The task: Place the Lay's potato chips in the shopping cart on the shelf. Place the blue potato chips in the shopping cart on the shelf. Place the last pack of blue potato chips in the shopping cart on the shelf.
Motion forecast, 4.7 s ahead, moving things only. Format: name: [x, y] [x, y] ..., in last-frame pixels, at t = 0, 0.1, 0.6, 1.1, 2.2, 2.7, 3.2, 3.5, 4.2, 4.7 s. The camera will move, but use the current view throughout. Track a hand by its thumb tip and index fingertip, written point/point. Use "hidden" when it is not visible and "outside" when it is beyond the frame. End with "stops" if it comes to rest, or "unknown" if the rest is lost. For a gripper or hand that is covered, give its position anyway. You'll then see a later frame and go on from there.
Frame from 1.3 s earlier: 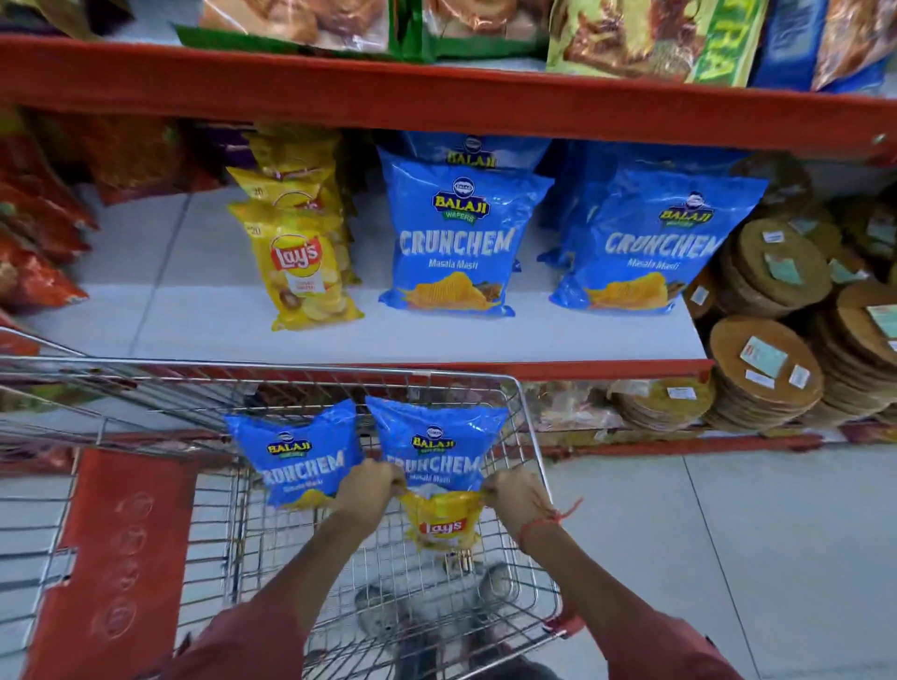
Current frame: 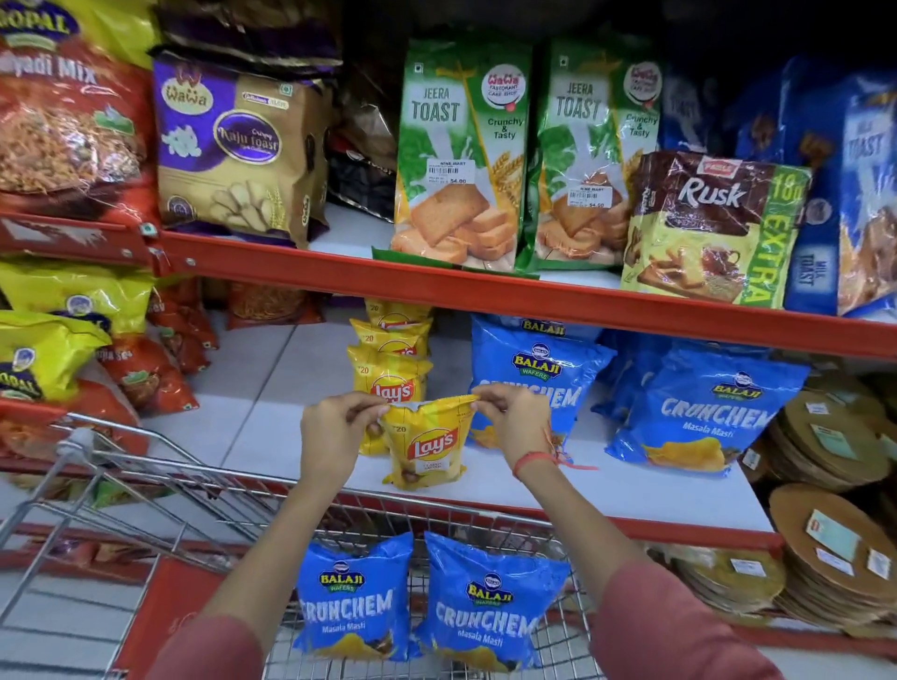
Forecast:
blue Balaji Crunchem chips bag: [489, 606] [489, 606] [489, 606] [483, 626] [611, 451] [585, 452] stops
blue Balaji Crunchem chips bag: [353, 600] [353, 600] [353, 600] [353, 600] [353, 600] [353, 600] [353, 600] [353, 600] [345, 621] [394, 616]
left hand: [385, 408]/[385, 402] [383, 410]/[377, 396] [416, 526]/[420, 513] [410, 575]/[425, 572] [524, 399]/[534, 393] [530, 394]/[524, 387] [481, 454]/[480, 432] [379, 525]/[378, 512] [283, 574]/[293, 570] [329, 588]/[340, 583]
right hand: [477, 402]/[475, 391] [475, 401]/[478, 380] [513, 535]/[515, 532] [548, 593]/[543, 595] [702, 397]/[695, 390] [648, 399]/[641, 389] [547, 457]/[545, 448] [447, 532]/[442, 529] [385, 580]/[387, 563] [468, 565]/[461, 562]

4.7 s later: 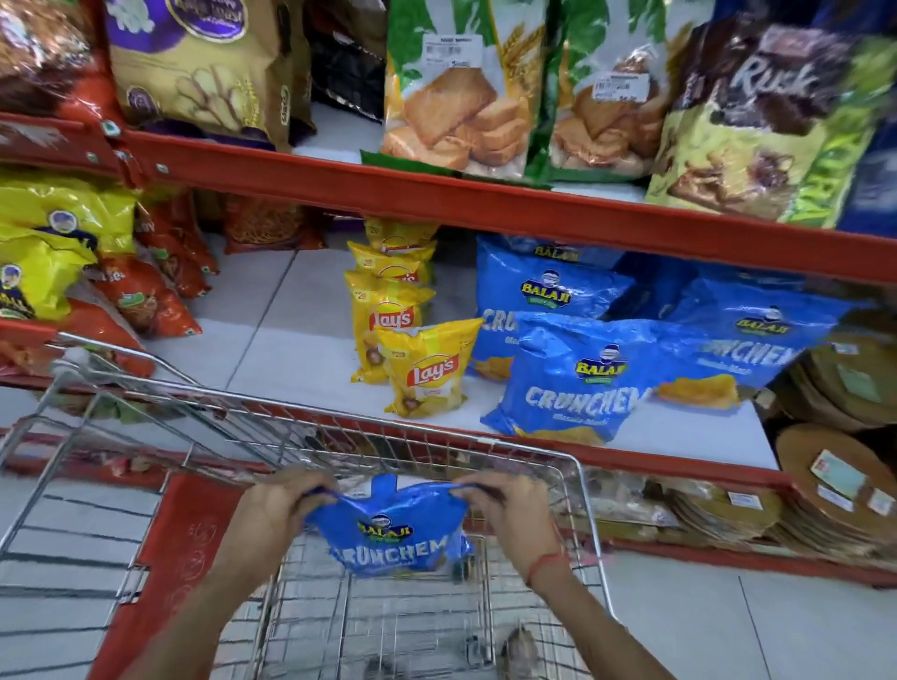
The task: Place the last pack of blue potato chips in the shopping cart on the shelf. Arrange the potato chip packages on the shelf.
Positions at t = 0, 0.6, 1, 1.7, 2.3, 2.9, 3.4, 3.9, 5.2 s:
yellow Lay's chips bag: [428, 369] [428, 369] [428, 369] [428, 369] [428, 368] [377, 366] stops
blue Balaji Crunchem chips bag: [584, 381] [584, 381] [584, 381] [584, 381] [584, 381] [584, 381] [584, 381] [574, 386] [545, 376]
blue Balaji Crunchem chips bag: [392, 530] [677, 470] [813, 413] [760, 405] stops
left hand: [327, 503]/[337, 500] [639, 417]/[656, 409] [777, 352]/[776, 342] [683, 344]/[684, 329] [384, 332]/[389, 324] [332, 305]/[337, 309] [439, 304]/[438, 285] [507, 321]/[500, 312] [727, 350]/[709, 328]
right hand: [462, 489]/[455, 485] [825, 406]/[847, 408] outside [775, 315]/[780, 295] [484, 312]/[475, 310] [415, 324]/[414, 323] [504, 312]/[504, 285] [663, 327]/[646, 322] outside/[865, 332]

